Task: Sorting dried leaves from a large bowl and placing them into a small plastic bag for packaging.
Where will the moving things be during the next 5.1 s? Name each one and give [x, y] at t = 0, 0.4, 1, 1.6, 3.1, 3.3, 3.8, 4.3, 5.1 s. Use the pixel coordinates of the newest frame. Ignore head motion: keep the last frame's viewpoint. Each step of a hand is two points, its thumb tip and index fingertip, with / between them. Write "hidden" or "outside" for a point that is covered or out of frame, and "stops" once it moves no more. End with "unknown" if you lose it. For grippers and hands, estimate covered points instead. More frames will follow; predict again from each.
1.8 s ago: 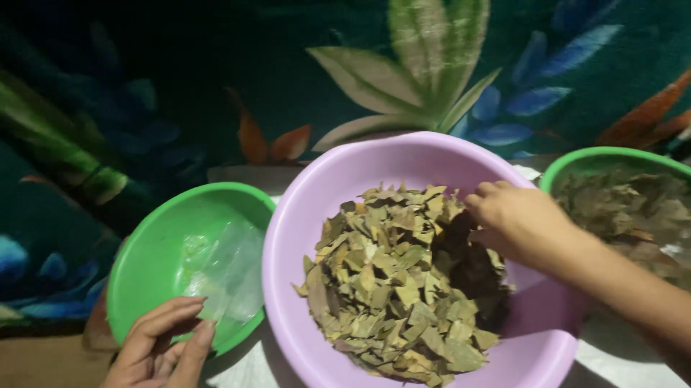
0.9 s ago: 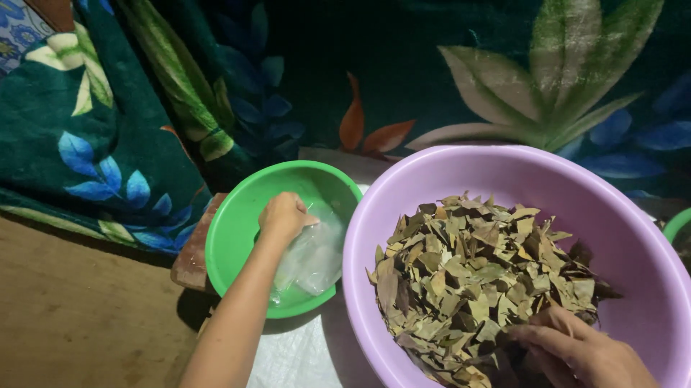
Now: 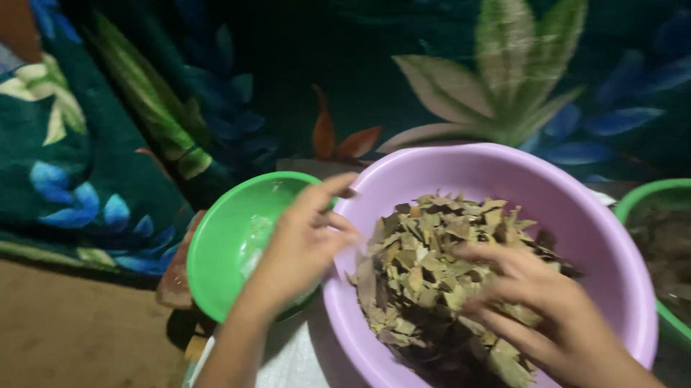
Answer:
small clear plastic bag: [354, 248] [417, 263] [408, 278] [414, 277] [409, 285] [407, 286] [417, 300] [411, 298] [393, 298]
brown dried leaf piece: [475, 293] [452, 260] [460, 250] [467, 255] [457, 264] [454, 257] [436, 284] [436, 292] [435, 303]
left hand: [354, 239]/[356, 176] [445, 295]/[424, 252] [414, 283]/[399, 286] [408, 277]/[406, 286] [402, 275]/[407, 284] [398, 274]/[411, 292] [417, 283]/[439, 297] [412, 288]/[413, 281] [404, 292]/[384, 325]
right hand: [474, 316]/[461, 317] [452, 270]/[443, 263] [480, 266]/[475, 254] [487, 261]/[490, 241] [473, 269]/[469, 250] [474, 269]/[467, 241] [453, 288]/[443, 266] [453, 292]/[441, 273] [473, 306]/[465, 306]

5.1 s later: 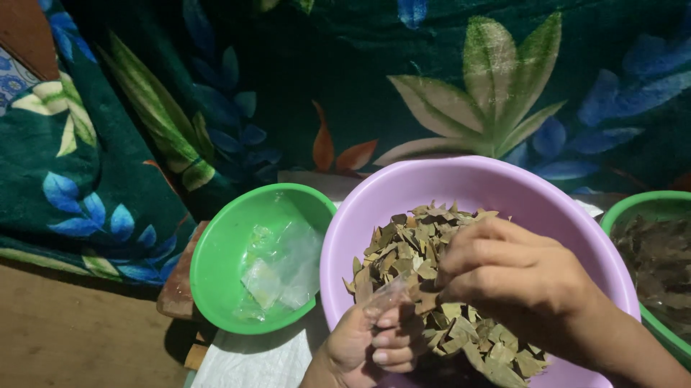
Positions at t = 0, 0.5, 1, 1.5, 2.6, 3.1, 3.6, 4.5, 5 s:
small clear plastic bag: [389, 300] [392, 306] [399, 317] [407, 315] [426, 310] [422, 312] [403, 277] [409, 295] [399, 286]
brown dried leaf piece: [425, 297] [437, 273] [446, 286] [449, 297] [439, 307] [420, 308] [399, 274] [407, 294] [399, 285]
left hand: [400, 295]/[381, 325] [401, 300]/[395, 342] [400, 298]/[415, 343] [397, 296]/[426, 332] [422, 313]/[429, 281] [423, 312]/[423, 281] [406, 295]/[386, 266] [407, 293]/[384, 243] [392, 279]/[385, 246]
right hand: [458, 299]/[453, 301] [455, 283]/[452, 269] [475, 291]/[464, 279] [473, 307]/[471, 293] [457, 305]/[450, 302] [444, 314]/[422, 254] [461, 264]/[450, 233] [461, 267]/[455, 260] [451, 273]/[465, 269]

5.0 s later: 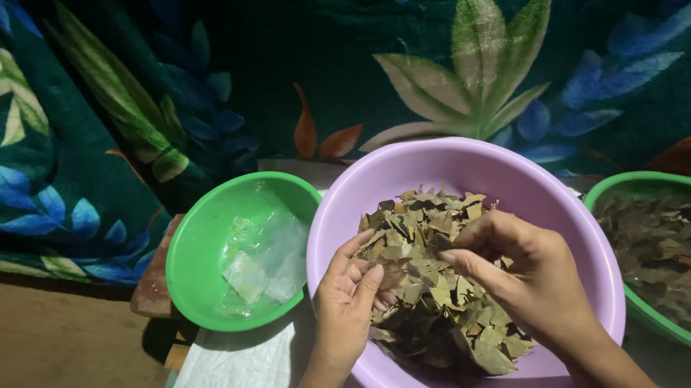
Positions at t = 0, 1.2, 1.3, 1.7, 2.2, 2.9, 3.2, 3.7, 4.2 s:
small clear plastic bag: [389, 275] [403, 276] [403, 277] [394, 286] [388, 296] [395, 278] [397, 279] [400, 275] [409, 284]
brown dried leaf piece: [389, 274] [397, 283] [395, 283] [390, 286] [388, 284] [384, 282] [386, 281] [395, 284] [404, 292]
left hand: [381, 268]/[373, 234] [402, 290]/[398, 278] [411, 297]/[401, 277] [412, 295]/[407, 269] [419, 301]/[407, 275] [395, 281]/[392, 276] [397, 281]/[394, 278] [398, 278]/[401, 275] [401, 280]/[405, 275]
right hand: [443, 259]/[457, 254] [425, 272]/[433, 272] [433, 269]/[437, 272] [414, 290]/[415, 285] [407, 291]/[385, 290] [430, 286]/[427, 269] [433, 255]/[432, 255] [437, 232]/[439, 236] [438, 245]/[439, 234]

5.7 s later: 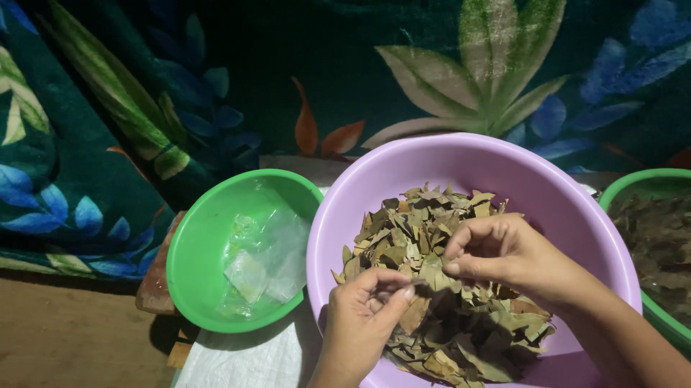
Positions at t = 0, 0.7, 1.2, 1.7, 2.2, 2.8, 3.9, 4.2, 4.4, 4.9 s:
small clear plastic bag: [416, 306] [410, 300] [413, 303] [413, 300] [414, 309] [382, 291] [404, 317] [404, 317] [405, 320] [402, 330]
brown dried leaf piece: [412, 314] [403, 307] [407, 311] [407, 304] [408, 315] [378, 300] [398, 324] [398, 326] [400, 328] [398, 334]
pale green dried leaf piece: [434, 273] [434, 274] [439, 279] [438, 281] [423, 291] [386, 275] [408, 293] [410, 293] [410, 298] [407, 316]
left hand: [412, 292]/[415, 283] [402, 285]/[394, 263] [406, 288]/[397, 255] [406, 293]/[382, 251] [408, 295]/[385, 250] [380, 272]/[381, 280] [407, 304]/[386, 278] [407, 307]/[386, 276] [411, 308]/[387, 271] [411, 302]/[391, 271]
right hand: [444, 269]/[450, 269] [443, 269]/[453, 271] [448, 261]/[452, 261] [445, 269]/[443, 263] [422, 294]/[423, 297] [446, 260]/[443, 254] [422, 285]/[428, 291] [425, 287]/[430, 293] [415, 293]/[421, 290] [412, 313]/[403, 308]

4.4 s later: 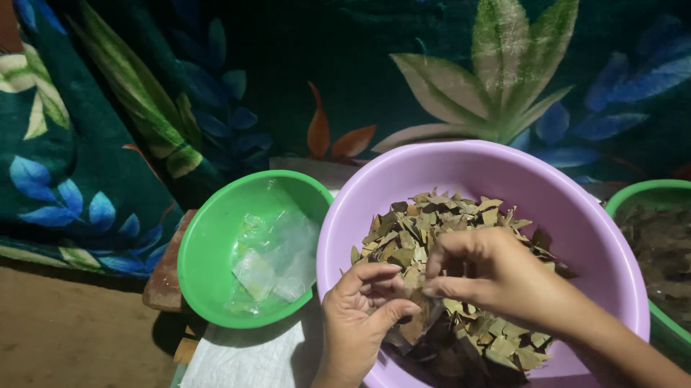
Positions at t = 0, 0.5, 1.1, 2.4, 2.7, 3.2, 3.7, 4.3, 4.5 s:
small clear plastic bag: [413, 319] [411, 327] [415, 304] [417, 305] [457, 297] outside outside [678, 214] [665, 213]
pale green dried leaf piece: [419, 297] [417, 314] hidden hidden hidden hidden hidden hidden hidden
left hand: [420, 307]/[397, 270] [420, 301]/[401, 270] [423, 311]/[429, 269] [420, 313]/[409, 259] [435, 323]/[408, 257] [422, 316]/[411, 276] stops
right hand: [424, 292]/[430, 289] [422, 310]/[413, 306] [436, 308]/[407, 300] [431, 303]/[432, 302] [502, 305]/[477, 297] outside outside outside [666, 202]/outside

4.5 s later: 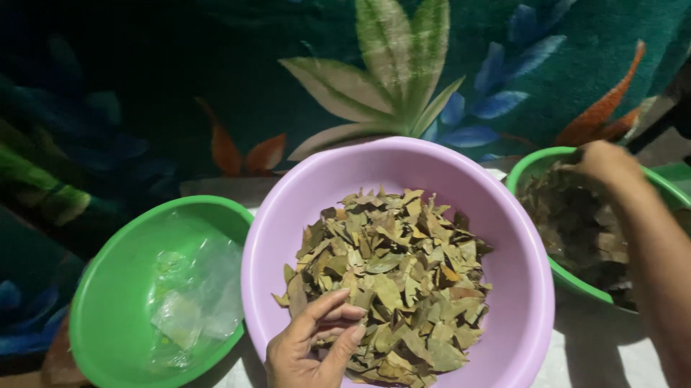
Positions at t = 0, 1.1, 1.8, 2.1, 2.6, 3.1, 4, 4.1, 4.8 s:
small clear plastic bag: hidden [200, 269] [193, 262] [315, 247] [361, 227] [347, 238] [346, 235] stops
tan dried leaf piece: hidden hidden hidden hidden hidden [387, 202] [377, 184] [370, 183] [358, 216]
left hand: [360, 328]/[343, 291] [209, 263]/[185, 253] [183, 257]/[176, 254] [297, 250]/[284, 221] [356, 241]/[353, 229] [345, 232]/[344, 242] [340, 233]/[335, 232] stops
right hand: [561, 168]/[579, 164] [450, 307]/[437, 309] [441, 305]/[425, 289] [362, 272]/[346, 203] [354, 210]/[365, 218] [381, 208]/[384, 203] [387, 178]/[385, 158] [383, 187]/[379, 160] [377, 222]/[371, 211]

